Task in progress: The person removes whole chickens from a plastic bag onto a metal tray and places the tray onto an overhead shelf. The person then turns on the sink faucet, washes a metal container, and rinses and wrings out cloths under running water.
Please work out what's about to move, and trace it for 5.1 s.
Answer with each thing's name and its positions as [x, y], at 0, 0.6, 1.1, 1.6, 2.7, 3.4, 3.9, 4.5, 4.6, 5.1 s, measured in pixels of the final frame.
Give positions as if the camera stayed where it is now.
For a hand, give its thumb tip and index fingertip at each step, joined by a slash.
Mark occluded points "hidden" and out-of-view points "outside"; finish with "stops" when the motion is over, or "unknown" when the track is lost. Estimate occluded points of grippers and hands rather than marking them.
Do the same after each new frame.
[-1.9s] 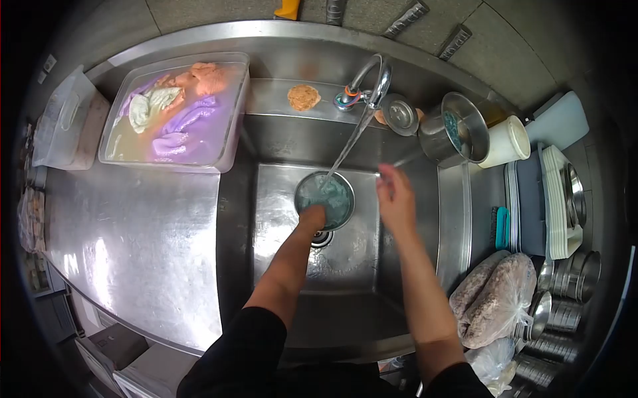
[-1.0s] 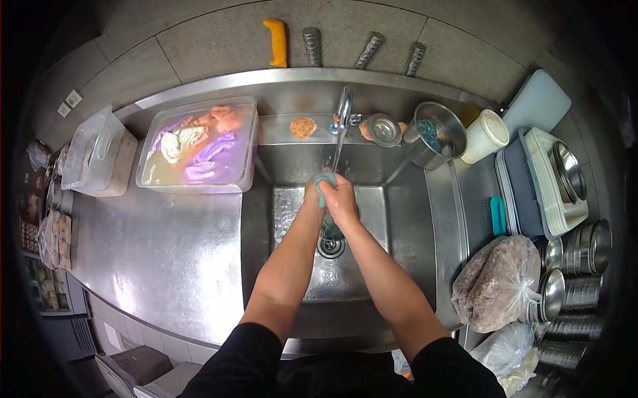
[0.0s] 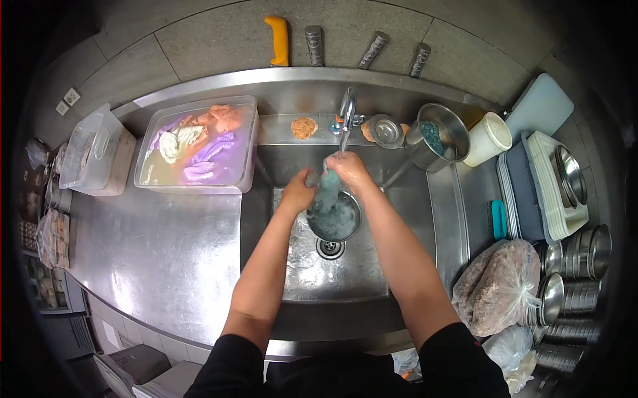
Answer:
teal cloth: [328, 194] [333, 183] [322, 169] [326, 172] [321, 189] [322, 169] [306, 158] [328, 197] [327, 199] [330, 180]
left hand: [312, 182]/[309, 174] [331, 162]/[337, 160] [308, 155]/[321, 158] [314, 158]/[327, 161] [324, 174]/[337, 178] [325, 142]/[325, 143] [299, 156]/[311, 156] [315, 155]/[322, 164] [312, 151]/[319, 161] [323, 173]/[333, 174]
right hand: [327, 163]/[327, 163] [338, 166]/[339, 155] [315, 154]/[320, 156] [316, 163]/[322, 163] [310, 179]/[319, 180] [330, 161]/[332, 154] [296, 158]/[307, 156] [319, 166]/[332, 160] [321, 170]/[330, 161] [325, 169]/[334, 166]

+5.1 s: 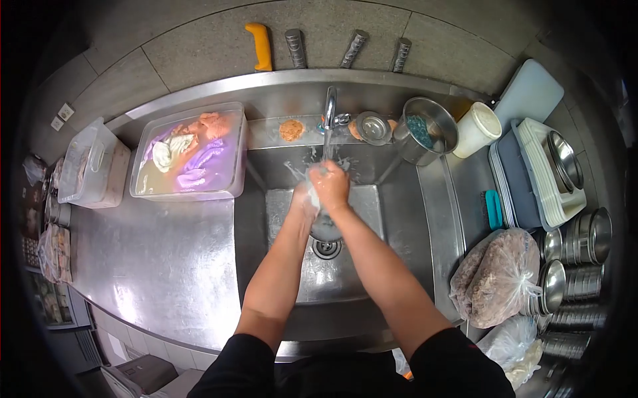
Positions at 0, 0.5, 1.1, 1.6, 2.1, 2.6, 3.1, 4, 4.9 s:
teal cloth: [319, 179] [304, 212] [292, 168] [231, 136] [300, 181] [317, 190] [302, 186] [316, 185] [322, 180]
left hand: [312, 173]/[322, 174] [307, 179]/[318, 179] [307, 176]/[312, 174] [214, 108]/[231, 98] [273, 177]/[277, 173] [305, 176]/[321, 170] [305, 189]/[311, 186] [305, 186]/[320, 193] [323, 187]/[325, 178]
right hand: [313, 168]/[321, 165] [302, 188]/[307, 189] [302, 191]/[304, 178] [330, 208]/[331, 197] [319, 177]/[321, 164] [294, 211]/[302, 198] [298, 186]/[309, 180] [312, 167]/[321, 161] [314, 191]/[324, 188]

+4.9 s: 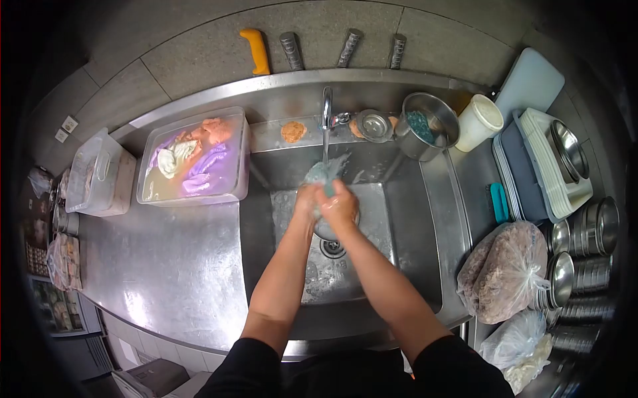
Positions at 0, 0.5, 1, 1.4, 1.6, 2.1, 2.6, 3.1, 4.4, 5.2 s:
teal cloth: [324, 179] [321, 187] [330, 187] [310, 186] [331, 192] [310, 186] [335, 180] [317, 201] [328, 195] [324, 176]
left hand: [325, 186]/[327, 177] [319, 196]/[316, 184] [307, 184]/[318, 177] [311, 176]/[320, 173] [322, 184]/[322, 183] [289, 182]/[293, 174] [318, 188]/[324, 177] [311, 186]/[319, 182] [312, 184]/[323, 180] [313, 169]/[322, 165]
right hand: [316, 191]/[327, 187] [326, 157]/[322, 158] [291, 202]/[302, 194] [310, 174]/[321, 168] [337, 181]/[345, 165] [327, 177]/[330, 168] [296, 212]/[303, 200] [305, 185]/[316, 179] [335, 162]/[336, 165] [319, 177]/[328, 170]

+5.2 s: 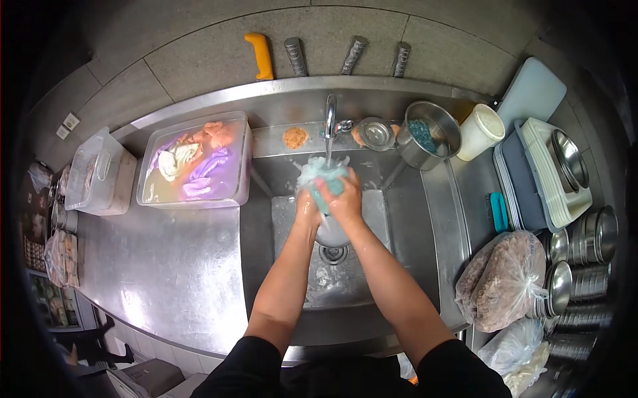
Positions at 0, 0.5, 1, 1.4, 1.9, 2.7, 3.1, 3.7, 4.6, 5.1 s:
teal cloth: [325, 184] [325, 185] [326, 188] [325, 193] [301, 194] [153, 305] stops
round steel container: [333, 222] [333, 222] [333, 222] [333, 222] [333, 222] [321, 215] [323, 197] [331, 215] [297, 197] [318, 213]
left hand: [314, 176]/[324, 173] [322, 182]/[323, 173] [324, 185]/[324, 173] [321, 191]/[321, 181] [288, 206]/[285, 192] [181, 300]/[164, 288] [324, 211]/[317, 191] [317, 183]/[309, 187] [267, 183]/[271, 173] [291, 197]/[295, 188]
right hand: [320, 184]/[330, 178] [334, 170]/[328, 173] [334, 167]/[329, 172] [331, 173]/[326, 177] [311, 168]/[306, 176] [330, 204]/[332, 210] [362, 193]/[349, 201] [341, 223]/[348, 230] [319, 189]/[327, 185] [323, 184]/[330, 178]

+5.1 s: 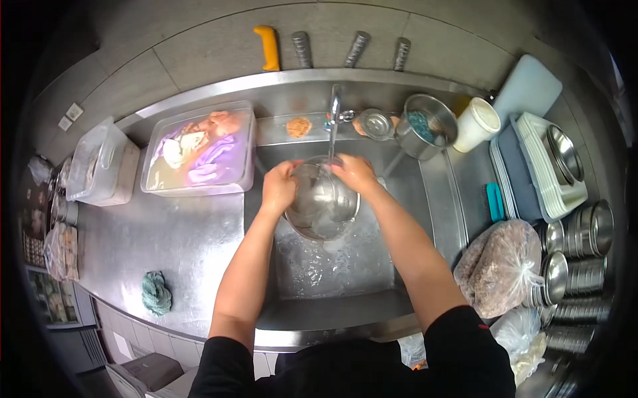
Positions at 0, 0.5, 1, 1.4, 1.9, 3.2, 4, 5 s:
round steel container: [322, 198] [315, 189] [313, 196] [314, 189] [333, 186] [323, 193] [207, 249] [127, 234]
clear plastic tub of cloths: [199, 150] [199, 150] [199, 150] [199, 150] [199, 150] [199, 150] [199, 150] [260, 180]
left hand: [297, 182]/[301, 173] [292, 179]/[295, 163] [299, 178]/[301, 169] [284, 179]/[284, 167] [288, 178]/[289, 185] [303, 202]/[298, 184] [146, 256]/[152, 270] [182, 190]/[174, 185]
right hand: [327, 170]/[333, 165] [329, 165]/[331, 162] [326, 168]/[329, 163] [336, 186]/[345, 178] [333, 198]/[348, 187] [321, 185]/[338, 177] [246, 139]/[259, 143] [322, 185]/[329, 188]

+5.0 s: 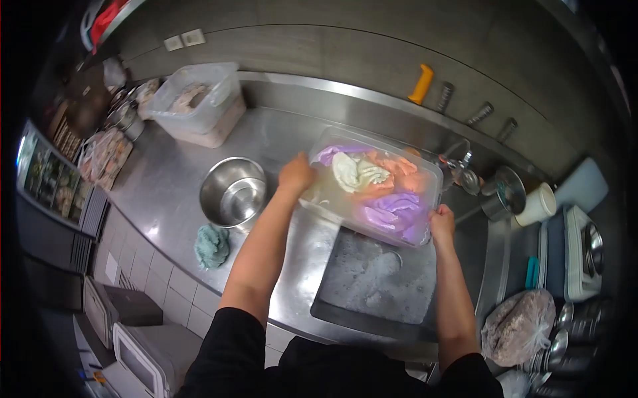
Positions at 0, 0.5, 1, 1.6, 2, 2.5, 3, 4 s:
clear plastic tub of cloths: [371, 188] [375, 188] [376, 227] stops
white cloth: [356, 173] [356, 173] [356, 173] [374, 185] [388, 175] [400, 137] [393, 148] [392, 151]
left hand: [311, 166]/[301, 157] [317, 164]/[314, 164] [336, 209]/[334, 209] [369, 220]/[369, 208] [373, 211]/[376, 207] [377, 169]/[384, 182] [380, 173]/[388, 176] [379, 187]/[377, 185]
right hand: [431, 212]/[436, 217] [439, 207]/[443, 212] [420, 240]/[423, 244] [406, 238]/[413, 235] [377, 213]/[379, 201] [389, 157]/[387, 156] [380, 163]/[384, 167] [380, 165]/[386, 169]

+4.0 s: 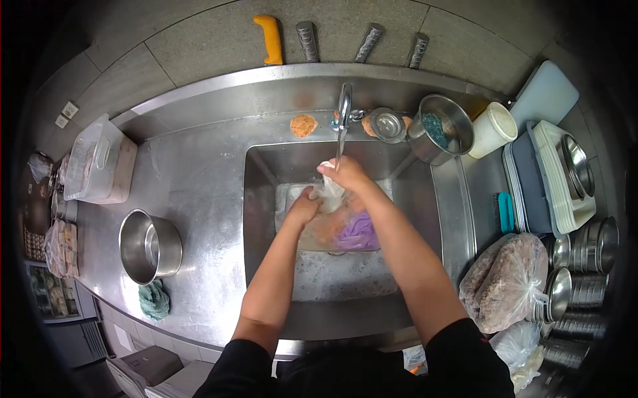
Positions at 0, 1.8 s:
left hand: [326, 194]/[323, 189] [303, 184]/[324, 179]
right hand: [319, 169]/[327, 167] [296, 194]/[304, 197]

